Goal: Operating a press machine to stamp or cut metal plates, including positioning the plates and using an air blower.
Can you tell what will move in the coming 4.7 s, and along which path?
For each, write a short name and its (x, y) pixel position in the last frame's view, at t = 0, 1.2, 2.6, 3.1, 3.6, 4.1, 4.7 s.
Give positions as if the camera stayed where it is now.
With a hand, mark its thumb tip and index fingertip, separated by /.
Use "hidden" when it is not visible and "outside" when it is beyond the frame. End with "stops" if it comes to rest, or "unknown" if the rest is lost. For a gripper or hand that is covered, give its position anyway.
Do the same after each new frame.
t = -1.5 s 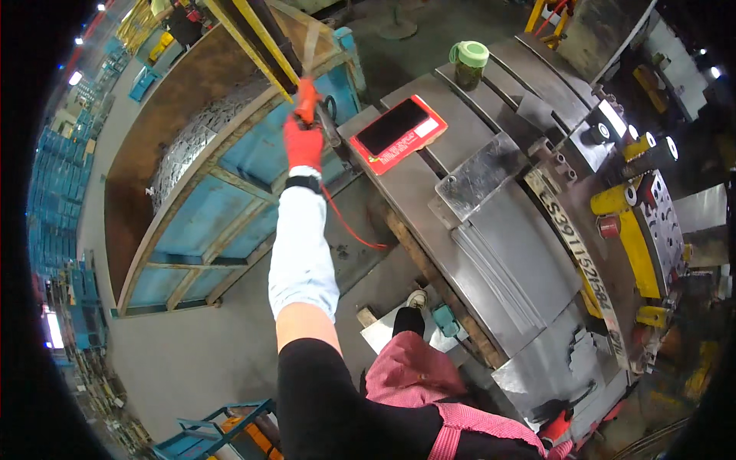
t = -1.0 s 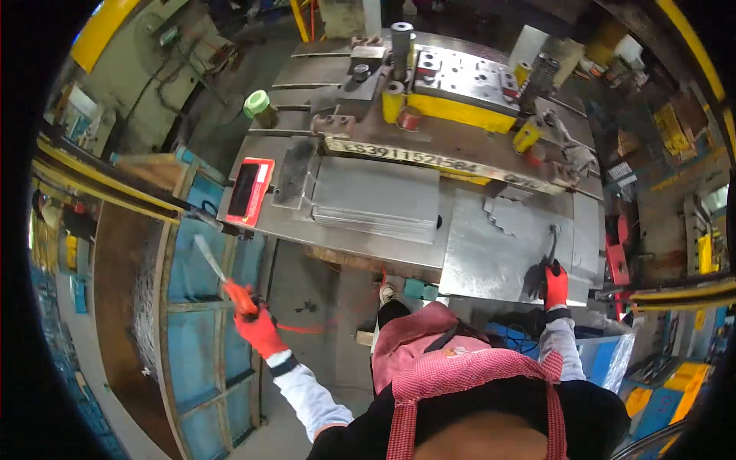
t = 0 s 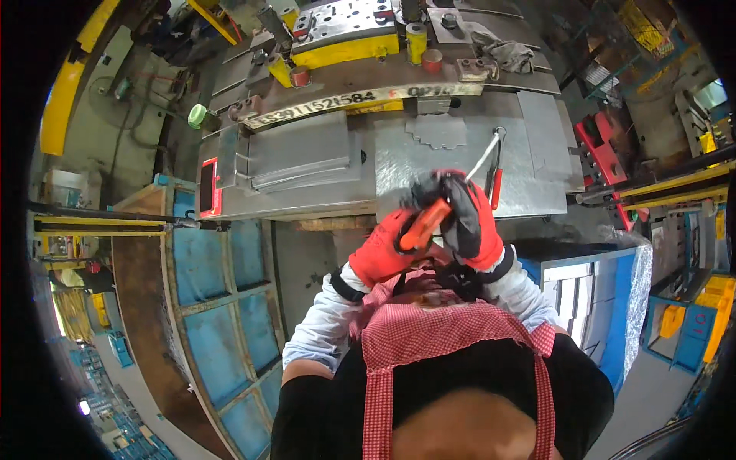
orange air blow gun: (430, 220) (272, 61) outside (261, 9) (267, 20) (284, 44) (169, 250)
left hand: (428, 255)/(427, 206) (296, 80)/(287, 90) outside (275, 3)/outside (279, 23)/(295, 18) (310, 70)/(329, 63) (192, 244)/(187, 241)
right hand: (444, 206)/(436, 184) (481, 181)/(492, 160) (484, 181)/(493, 160) (485, 182)/(494, 161) (484, 183)/(494, 162) (486, 181)/(493, 161) (498, 175)/(500, 159)

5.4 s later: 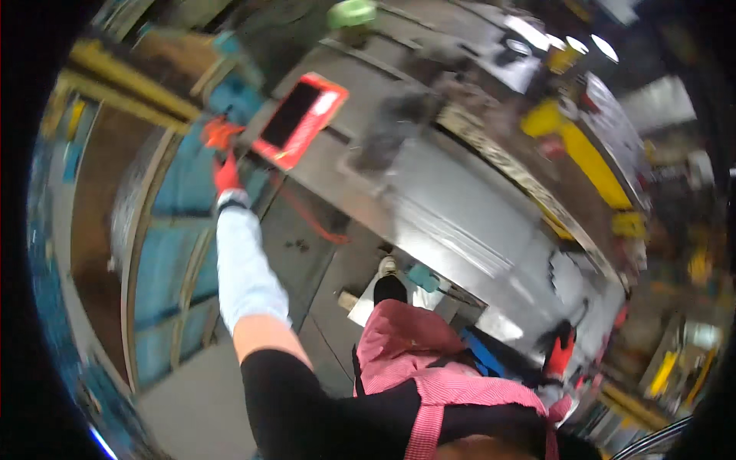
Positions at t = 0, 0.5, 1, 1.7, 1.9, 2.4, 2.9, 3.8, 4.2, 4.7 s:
red-handled magnetic pickup tool: (574, 325) (573, 327) (593, 355) (538, 367) (529, 341) (554, 275) (564, 302) (605, 342) (593, 322) (621, 293)
rectangular metal sheet: (460, 201) (460, 201) (460, 201) (460, 201) (460, 201) (460, 201) (494, 222) (624, 224) (609, 208) (626, 188)
left hand: (228, 148)/(228, 144) (334, 267)/(315, 251) (403, 292)/(391, 267) (548, 328)/(561, 309) (480, 305)/(482, 285) (436, 294)/(423, 271) (466, 228)/(488, 227) (576, 174)/(578, 179) (560, 174)/(565, 174) (580, 158)/(581, 155)
right hand: (558, 339)/(568, 325) (556, 334)/(571, 329) (582, 354)/(574, 352) (507, 367)/(525, 333) (514, 357)/(526, 327) (539, 293)/(553, 262) (544, 318)/(562, 276) (584, 355)/(593, 319) (569, 338)/(582, 300) (596, 309)/(601, 285)

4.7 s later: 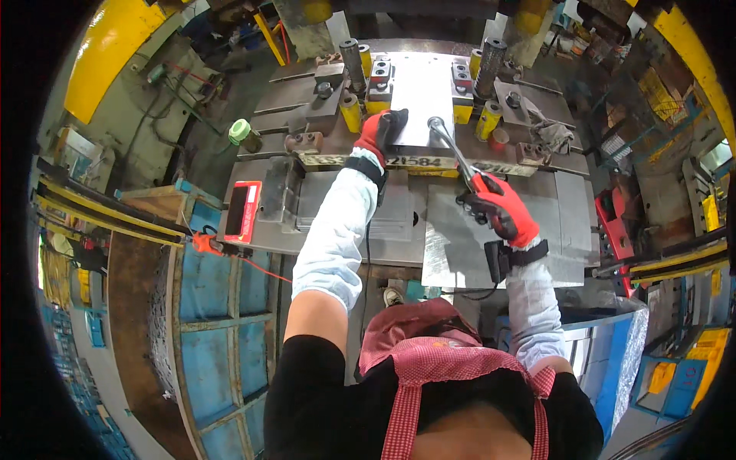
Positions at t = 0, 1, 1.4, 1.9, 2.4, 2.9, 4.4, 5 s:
red-handled magnetic pickup tool: (466, 168) (532, 224) (535, 250) (533, 247) (532, 247) (534, 247) (480, 122) (530, 236)
left hand: (396, 117)/(403, 114) (404, 129)/(419, 128) (401, 129)/(412, 125) (396, 126)/(408, 122) (395, 126)/(407, 123) (399, 126)/(411, 121) (399, 131)/(418, 132) (404, 135)/(427, 143)
right hand: (476, 199)/(469, 180) (530, 245)/(526, 233) (527, 265)/(528, 258) (526, 263)/(528, 260) (525, 264)/(528, 258) (526, 263)/(529, 258) (486, 160)/(479, 142) (526, 259)/(526, 238)

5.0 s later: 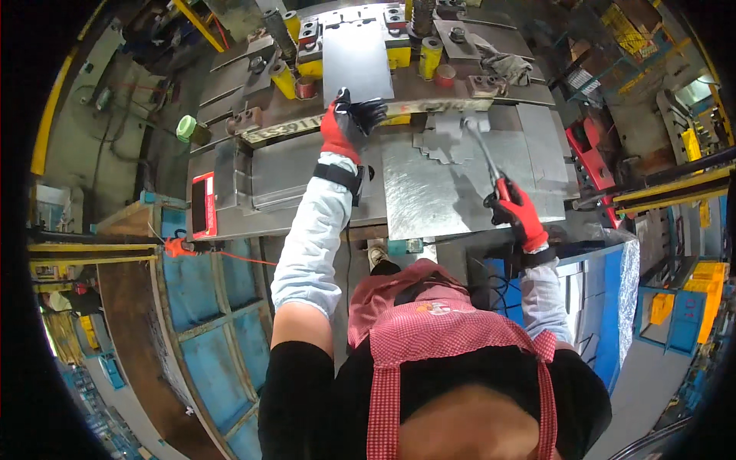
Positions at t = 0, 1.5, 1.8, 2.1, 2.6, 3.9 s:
red-handled magnetic pickup tool: (496, 172) (514, 179) stops
rectangular metal sheet: (357, 60) (352, 36) stops
stamped notched metal piece: (460, 127) (446, 142) stops
left hand: (341, 90)/(368, 93) (333, 230)/(322, 210) (330, 227)/(320, 208) (331, 227)/(320, 208) (329, 226)/(321, 209) (471, 179)/(468, 162)
right hand: (495, 198)/(493, 176) (509, 197)/(514, 185) (510, 195)/(510, 187) (510, 193)/(509, 187) (506, 195)/(509, 184) (511, 198)/(517, 187)

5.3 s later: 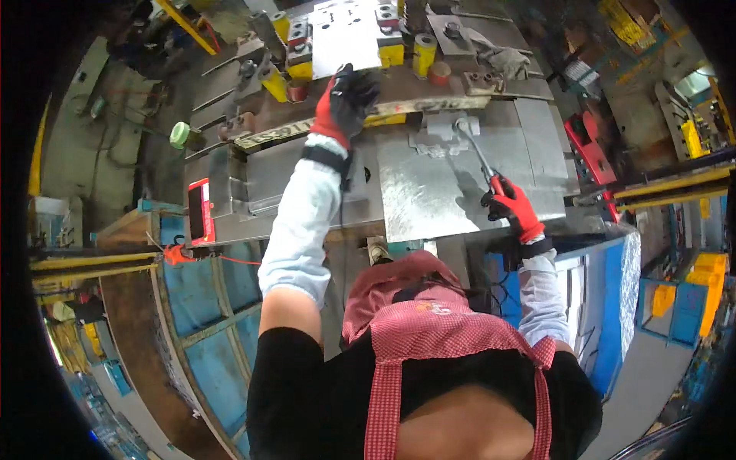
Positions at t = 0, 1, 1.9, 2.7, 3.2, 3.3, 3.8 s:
red-handled magnetic pickup tool: (489, 171) (433, 186) (406, 54) (517, 185) stops
rectangular metal sheet: (346, 38) (360, 170) (347, 52) (339, 54) (340, 53) (342, 50) (343, 68)
stamped notched metal piece: (451, 127) (442, 139) stops
left hand: (343, 74)/(360, 69) (296, 127)/(307, 117) (334, 91)/(355, 85) (329, 88)/(340, 84) (324, 88)/(346, 88) (325, 88)/(347, 86) (327, 88)/(351, 83)
right hand: (494, 194)/(489, 176) (460, 221)/(441, 174) (407, 78)/(403, 58) (510, 205)/(514, 190) (510, 204)/(513, 189) (511, 204)/(513, 192) (511, 204)/(516, 185)

